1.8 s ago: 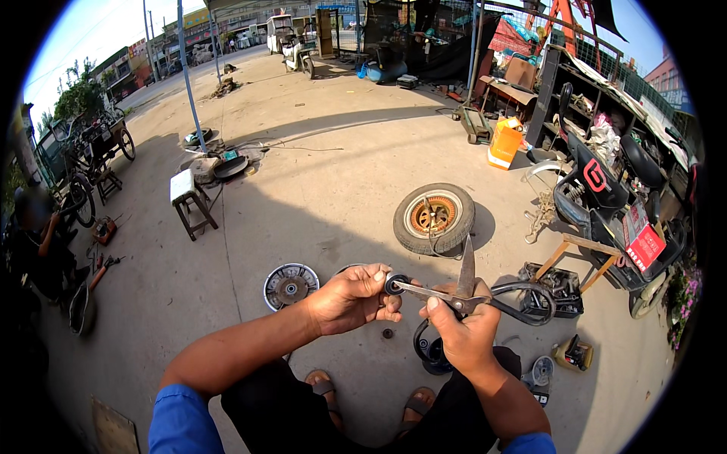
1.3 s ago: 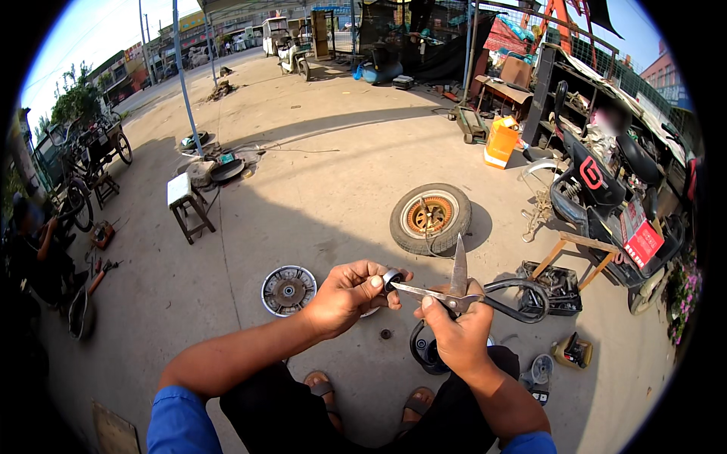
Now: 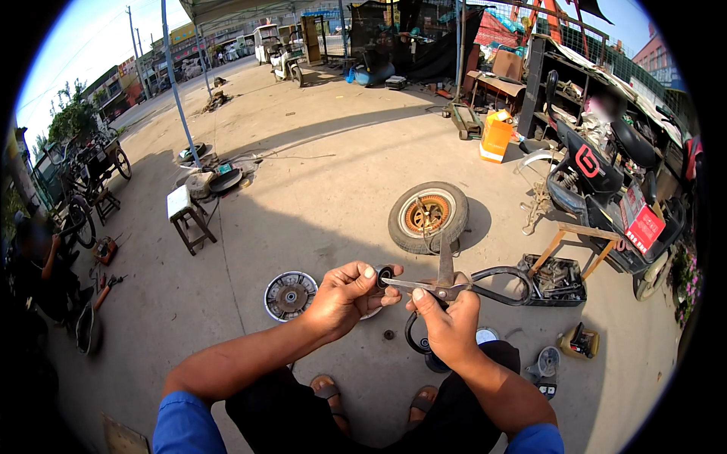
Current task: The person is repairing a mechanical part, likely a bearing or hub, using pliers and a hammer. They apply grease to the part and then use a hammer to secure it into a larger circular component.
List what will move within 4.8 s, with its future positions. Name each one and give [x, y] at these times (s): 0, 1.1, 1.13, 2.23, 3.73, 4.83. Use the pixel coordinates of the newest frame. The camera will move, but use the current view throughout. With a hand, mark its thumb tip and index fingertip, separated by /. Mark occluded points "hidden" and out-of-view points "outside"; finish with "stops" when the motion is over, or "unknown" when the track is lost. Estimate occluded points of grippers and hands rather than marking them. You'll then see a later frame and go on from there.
black-handled metal scissors: [446, 292] [436, 286] [436, 286] [432, 287] [436, 296] [451, 290]
black bearing seal ring: hidden hidden hidden hidden [399, 280] [418, 273]
left hand: [371, 271]/[374, 279] [369, 268]/[377, 274] [370, 267]/[378, 274] [369, 267]/[380, 273] [380, 267]/[405, 276] [379, 265]/[392, 280]
right hand: [418, 292]/[425, 291] [417, 282]/[407, 289] [417, 282]/[407, 289] [415, 284]/[411, 285] [408, 289]/[406, 304] [428, 275]/[427, 295]

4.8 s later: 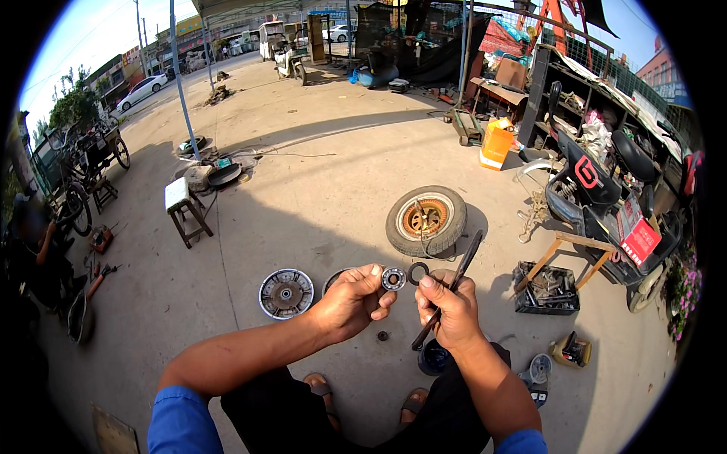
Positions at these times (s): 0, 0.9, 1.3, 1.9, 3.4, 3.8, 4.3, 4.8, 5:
black-handled metal scissors: [450, 292] [435, 297] stops
black bearing seal ring: [418, 274] [400, 285] [401, 282] hidden hidden hidden hidden hidden hidden
left hand: [380, 264]/[393, 280] [386, 272]/[397, 287] [394, 285]/[403, 287] [392, 287]/[400, 287] [396, 295]/[400, 277] [392, 288]/[399, 279] [390, 292]/[396, 278] [385, 277]/[399, 287] [383, 275]/[395, 288]
right hand: [428, 276]/[426, 296] [406, 288]/[405, 300] [407, 286]/[409, 297] [409, 287]/[407, 294] [407, 290]/[408, 300] [409, 288]/[411, 299] [414, 280]/[406, 299] [407, 289]/[409, 302] [407, 287]/[407, 300]

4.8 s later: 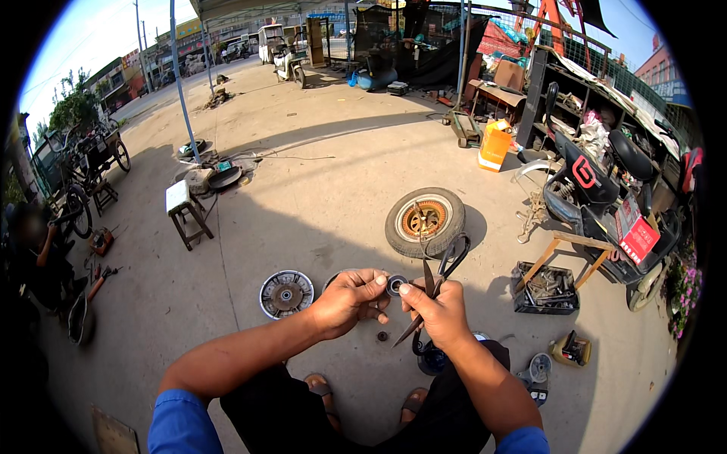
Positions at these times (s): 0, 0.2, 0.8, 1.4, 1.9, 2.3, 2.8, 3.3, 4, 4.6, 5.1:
black-handled metal scissors: [432, 296] [430, 297] [438, 297] [436, 292] [442, 282] [441, 284] [439, 283] [439, 282] [426, 285] stops
small ball bearing: [396, 285] [393, 285] [383, 278] [385, 289] [384, 276] [384, 273] stops
left hand: [383, 276]/[397, 286] [381, 274]/[393, 287] [372, 266]/[387, 280] [376, 272]/[395, 285] [371, 266]/[379, 276] [374, 270]/[374, 280] [374, 273]/[382, 276] [373, 272]/[376, 277] [374, 270]/[376, 278] [374, 263]/[385, 269] [376, 262]/[391, 269]
right hand: [405, 287]/[407, 301] [405, 286]/[406, 298] [452, 254]/[431, 277] [431, 267]/[424, 275] [418, 287]/[422, 285] [418, 287]/[422, 287] [416, 286]/[417, 288] [414, 285]/[413, 289] [412, 279]/[405, 286] stops

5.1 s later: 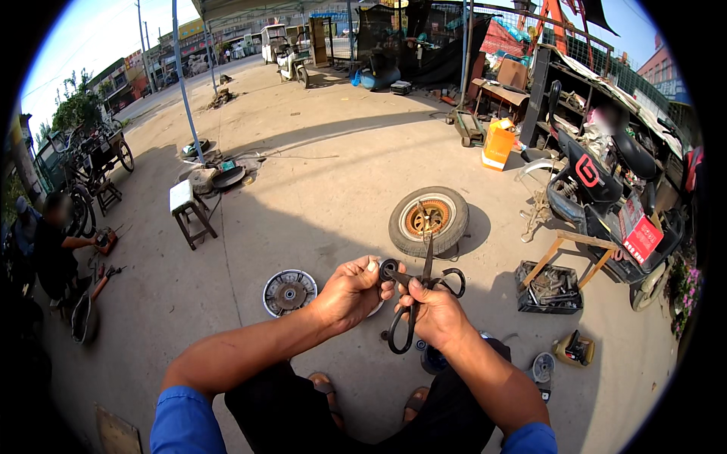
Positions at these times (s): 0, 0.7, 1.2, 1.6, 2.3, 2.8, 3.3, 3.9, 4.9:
black-handled metal scissors: [425, 284] [436, 281] [441, 282] [443, 286] [431, 283] [428, 282] [428, 281] [432, 279] [521, 264]
left hand: [379, 260]/[394, 268] [377, 261]/[389, 267] [375, 261]/[383, 265] [379, 268]/[383, 270] [376, 261]/[393, 267] [376, 259]/[389, 266] [373, 256]/[388, 265] [374, 253]/[390, 266] [368, 249]/[387, 256]
right hand: [413, 279]/[404, 282] [417, 277]/[413, 279] [419, 279]/[415, 289] [418, 281]/[418, 291] [412, 280]/[410, 281] [409, 281]/[411, 280] [411, 279]/[414, 275] [413, 285]/[417, 279] [503, 260]/[504, 259]

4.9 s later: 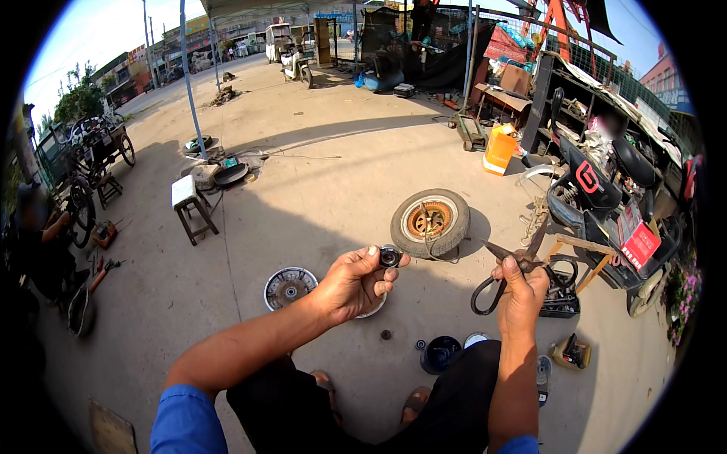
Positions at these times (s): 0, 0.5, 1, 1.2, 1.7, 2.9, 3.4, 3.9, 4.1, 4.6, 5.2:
black-handled metal scissors: [524, 266] [491, 434] hidden hidden hidden hidden hidden hidden hidden hidden hidden
small ball bearing: [389, 257] [392, 265] [409, 266] [409, 269] [409, 279] [400, 270] [396, 272] [392, 278] [387, 281] stops
black bearing seal ring: [389, 258] [392, 265] [410, 266] [410, 270] [410, 280] [479, 276] [500, 286] hidden hidden hidden hidden
thin grease applicator stick: hidden hidden hidden hidden hidden hidden hidden [452, 355] [444, 356] [441, 352] [438, 360]
left hand: [376, 247]/[395, 255] [381, 253]/[399, 264] [400, 261]/[410, 266] [403, 271]/[407, 269] [411, 289]/[409, 285] [385, 249]/[399, 266] [382, 255]/[396, 271] [383, 272]/[396, 277] [378, 273]/[388, 281] stops
right hand: [506, 261]/[507, 260] [474, 444]/[484, 439] [492, 398]/[494, 399] [489, 308]/[483, 316] [421, 288]/[416, 302] [485, 281]/[479, 281] [505, 289]/[501, 293] [453, 356]/[454, 352] [446, 359]/[446, 356] [443, 358]/[444, 359] [443, 363]/[442, 362]

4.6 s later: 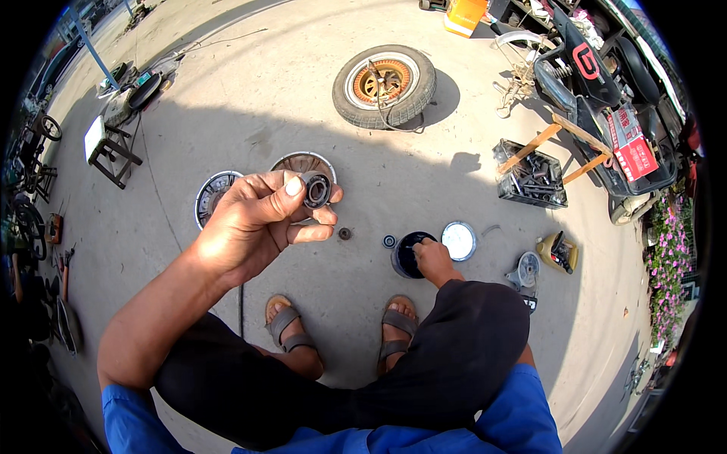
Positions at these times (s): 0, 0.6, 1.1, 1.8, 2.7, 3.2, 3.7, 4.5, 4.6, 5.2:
small ball bearing: [316, 190] [315, 189] [312, 186] [314, 170] [319, 172] [324, 170] [321, 174] [328, 187] stops
thin grease applicator stick: [413, 245] [411, 255] [413, 258] [436, 151] [370, 166] [360, 178] [353, 188] [360, 194] stops
left hand: [297, 176]/[320, 190] [298, 177]/[322, 188] [295, 173]/[316, 188] [294, 167]/[292, 188] [296, 177]/[324, 148] [302, 176]/[328, 153] [302, 180]/[323, 160] [316, 201]/[328, 161] [315, 201]/[325, 162] [315, 205]/[314, 162]
right hand: [417, 253]/[418, 253] [418, 259]/[416, 257] [418, 261]/[417, 257] [446, 161]/[445, 156] [375, 179]/[391, 170] [373, 192]/[385, 190] [381, 208]/[373, 203] [371, 205]/[375, 194] [369, 210]/[372, 198] [364, 207]/[370, 198]

